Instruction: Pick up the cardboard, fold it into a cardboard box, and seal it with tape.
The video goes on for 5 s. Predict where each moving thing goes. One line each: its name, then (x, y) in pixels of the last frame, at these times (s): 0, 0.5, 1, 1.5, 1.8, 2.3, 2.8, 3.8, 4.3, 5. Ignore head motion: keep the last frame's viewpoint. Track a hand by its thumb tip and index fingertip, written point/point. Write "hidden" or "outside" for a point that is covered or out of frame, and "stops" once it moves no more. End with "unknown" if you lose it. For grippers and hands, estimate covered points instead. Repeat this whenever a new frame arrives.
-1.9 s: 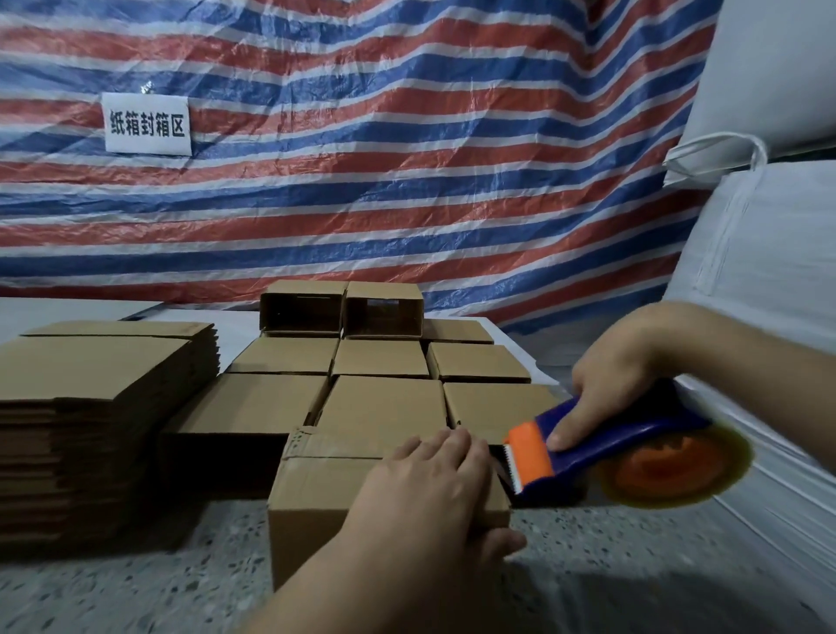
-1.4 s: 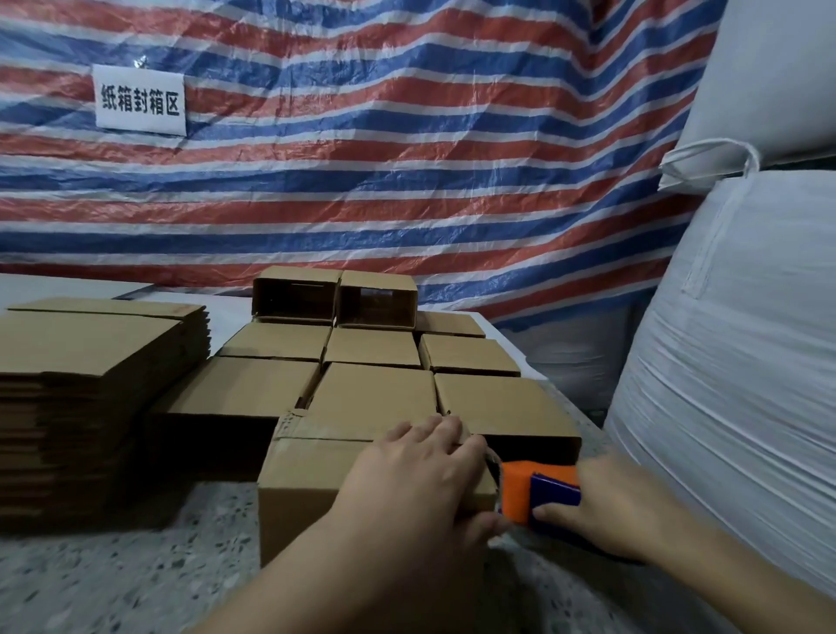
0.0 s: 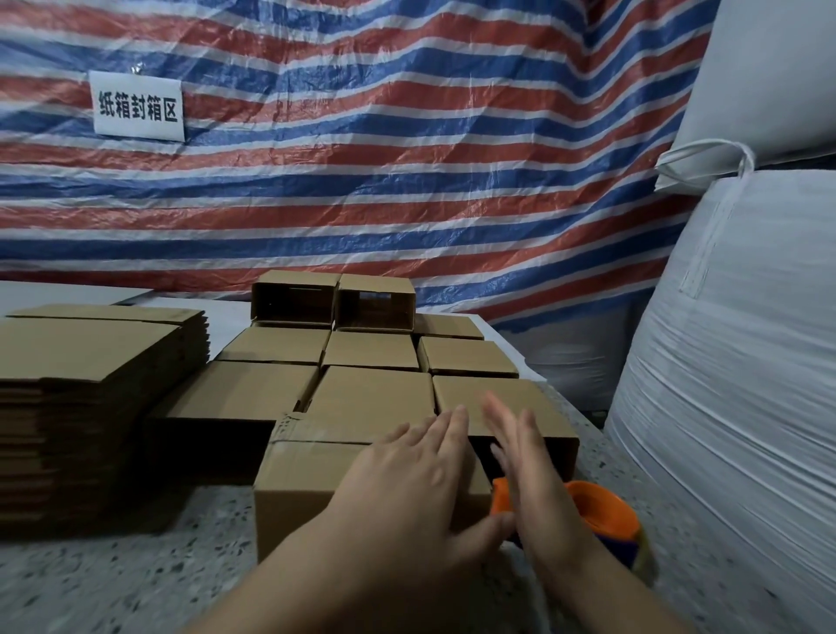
brown cardboard box: (353, 503) (375, 526) (380, 522) (354, 534) (357, 546) (396, 411) (484, 269) (452, 311) (453, 304) (453, 304)
brown cardboard box: (89, 340) (89, 340) (89, 340) (89, 340) (89, 340) (89, 340) (89, 340) (89, 340) (89, 340) outside
left hand: (517, 512)/(478, 393) (400, 378)/(396, 339) (276, 476)/(255, 417) (273, 415)/(268, 488) (278, 452)/(270, 507) (285, 357)/(312, 379) (445, 240)/(441, 251) (433, 278)/(417, 292) (394, 243)/(382, 262) (140, 373)/(113, 357)
right hand: (516, 400)/(476, 387) (444, 445)/(449, 397) (455, 431)/(453, 420) (434, 405)/(419, 455) (434, 435)/(442, 482) (482, 362)/(464, 378) (520, 240)/(510, 251) (484, 285)/(485, 297) (450, 243)/(451, 265) (274, 292)/(291, 321)

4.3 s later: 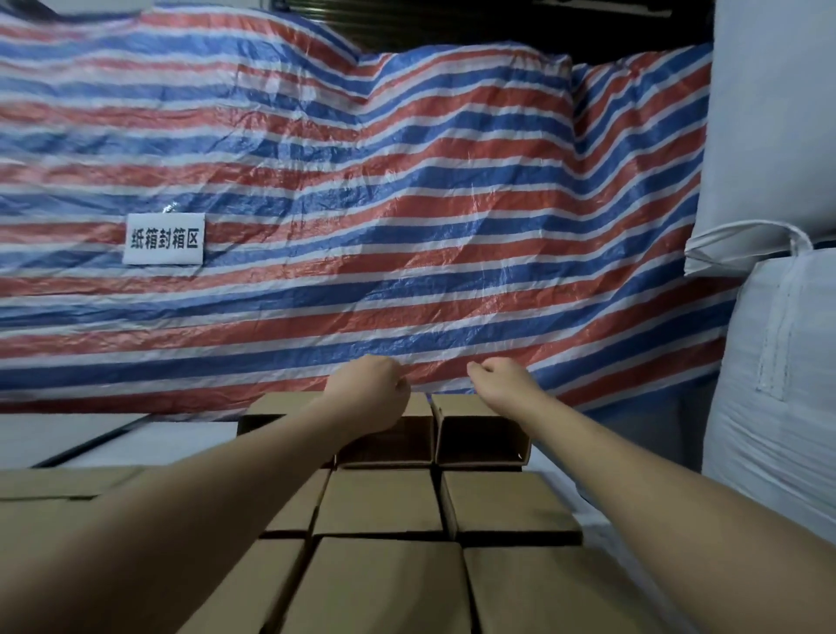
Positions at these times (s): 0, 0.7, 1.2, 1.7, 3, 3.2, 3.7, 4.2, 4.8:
brown cardboard box: (59, 494) outside outside (286, 508) outside outside outside outside outside
left hand: (403, 370)/(388, 394) (24, 607)/(2, 573) outside (128, 314)/(180, 334) (244, 608)/(214, 631) (250, 610)/(217, 613) (233, 618)/(266, 600) outside outside
right hand: (471, 362)/(475, 390) (226, 474)/(251, 511) (272, 380)/(279, 404) (477, 314)/(456, 346) (579, 585)/(518, 626) (585, 581)/(505, 620) (580, 616)/outside outside outside

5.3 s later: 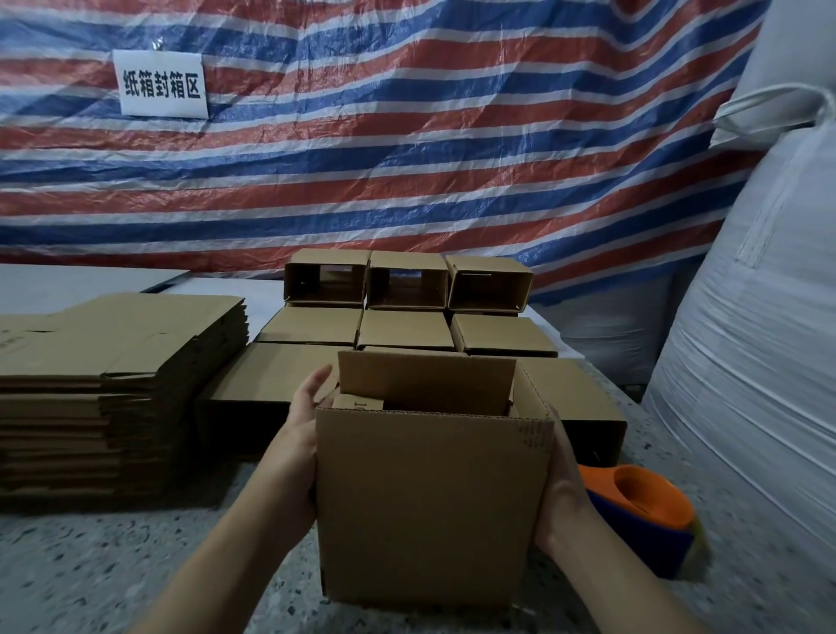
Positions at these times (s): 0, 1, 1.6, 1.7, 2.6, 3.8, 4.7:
blue and orange tape dispenser: (637, 514) (637, 514) (637, 514) (637, 514) (637, 514) (637, 514) (608, 497)
brown cardboard box: (431, 484) (431, 482) (428, 484) (428, 485) (427, 489) (428, 503) (427, 509)
left hand: (358, 414)/(335, 363) (350, 420)/(355, 429) (357, 388)/(348, 429) (338, 422)/(339, 445) (351, 417)/(344, 376) (494, 419)/(481, 365) (497, 467)/(476, 382)
right hand: (529, 404)/(490, 442) (501, 405)/(472, 423) (500, 415)/(498, 421) (501, 415)/(489, 424) (499, 417)/(492, 361) (503, 413)/(487, 418) (567, 505)/(617, 515)

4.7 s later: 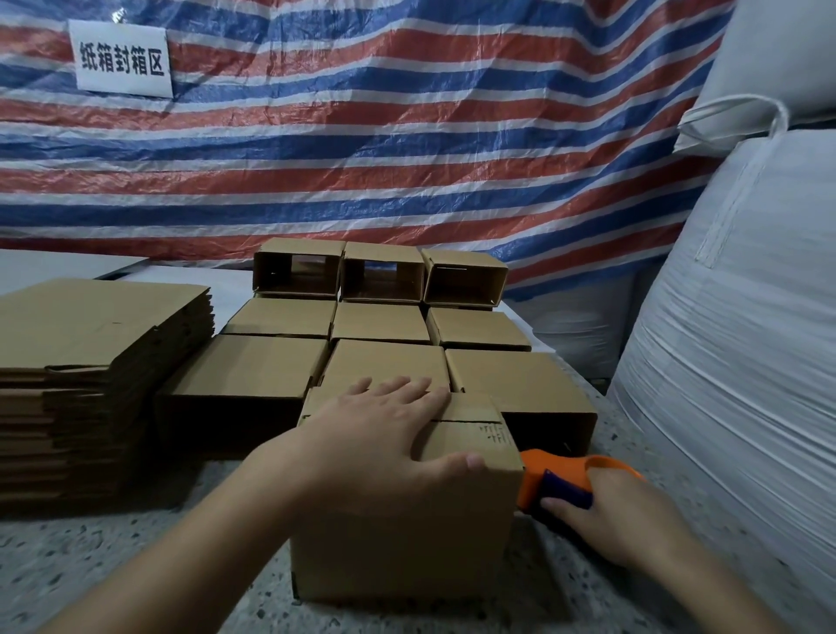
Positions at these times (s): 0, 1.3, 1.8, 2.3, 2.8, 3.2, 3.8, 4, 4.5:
blue and orange tape dispenser: (577, 486) (423, 340) (456, 349) (468, 370) (452, 374) stops
left hand: (475, 460)/(454, 376) (325, 291)/(355, 334) (311, 342)/(322, 356) (269, 354)/(274, 401) (274, 404)/(275, 454) (293, 410)/(293, 464) (265, 417)/(279, 386) (313, 448)/(290, 387) (358, 455)/(336, 374)
right hand: (539, 495)/(585, 504) (392, 280)/(411, 319) (397, 322)/(410, 340) (405, 331)/(442, 356) (384, 340)/(436, 358) stops

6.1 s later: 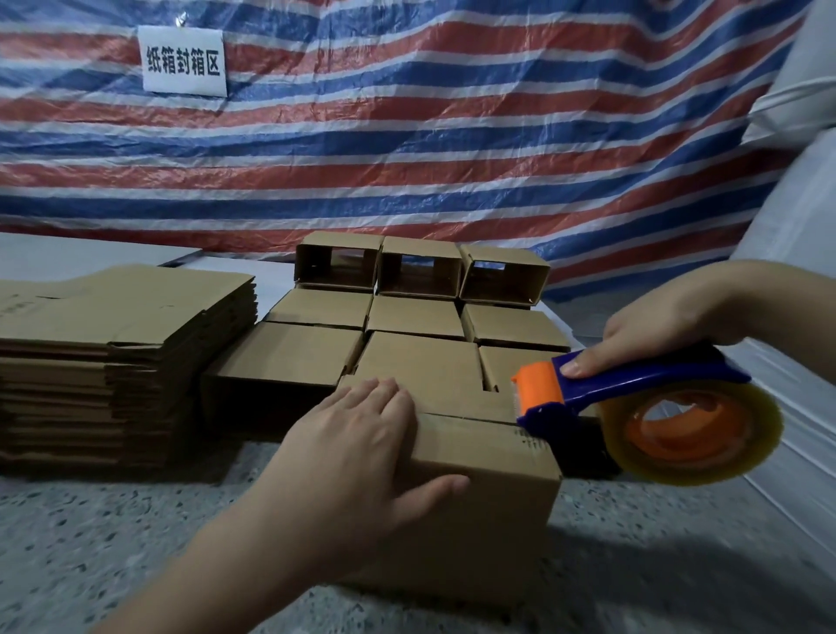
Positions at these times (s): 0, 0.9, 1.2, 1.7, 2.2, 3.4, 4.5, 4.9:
blue and orange tape dispenser: (653, 412) (711, 442) (668, 494) (595, 489) (647, 508) stops
brown cardboard box: (438, 497) (436, 485) (430, 486) (433, 484) (433, 487) (404, 527) (319, 247) (318, 278)
left hand: (475, 482)/(426, 385) (562, 500)/(545, 393) (557, 491)/(542, 388) (561, 490)/(547, 383) (563, 492)/(545, 384) (345, 449)/(353, 461) (291, 216)/(288, 226) (287, 249)/(286, 258)
right hand: (567, 370)/(592, 378) (615, 419)/(676, 428) (591, 489)/(651, 478) (559, 490)/(609, 494) (573, 415)/(515, 383) (476, 420)/(479, 465) (363, 235)/(369, 244) (358, 260)/(354, 267)

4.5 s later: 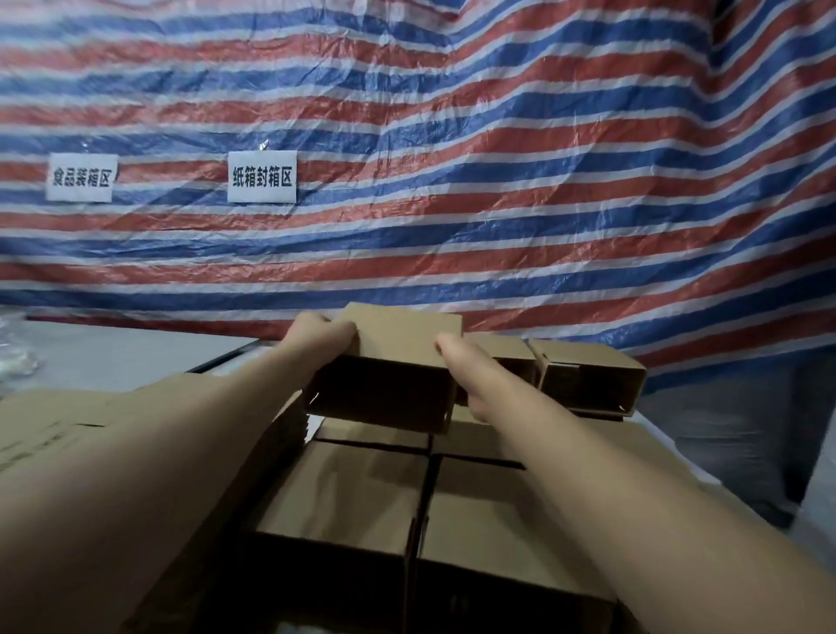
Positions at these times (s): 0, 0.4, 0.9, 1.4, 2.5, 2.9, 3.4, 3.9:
brown cardboard box: (388, 366) (380, 392) stops
flattened brown cardboard box: (144, 405) (144, 405) (144, 405) (110, 460) (498, 451) outside outside outside
left hand: (355, 325)/(350, 335) (345, 355)/(344, 364) (311, 356)/(289, 363) (228, 557)/(216, 499) (311, 201)/(351, 226) (413, 405)/(415, 414) (421, 533)/(414, 561) (451, 564)/(469, 561)
right hand: (435, 344)/(439, 351) (423, 366)/(417, 372) (455, 328)/(450, 339) (456, 367)/(449, 392) (745, 224)/(637, 279) (812, 433)/(742, 496) (739, 553)/(713, 624) (747, 572)/(717, 612)

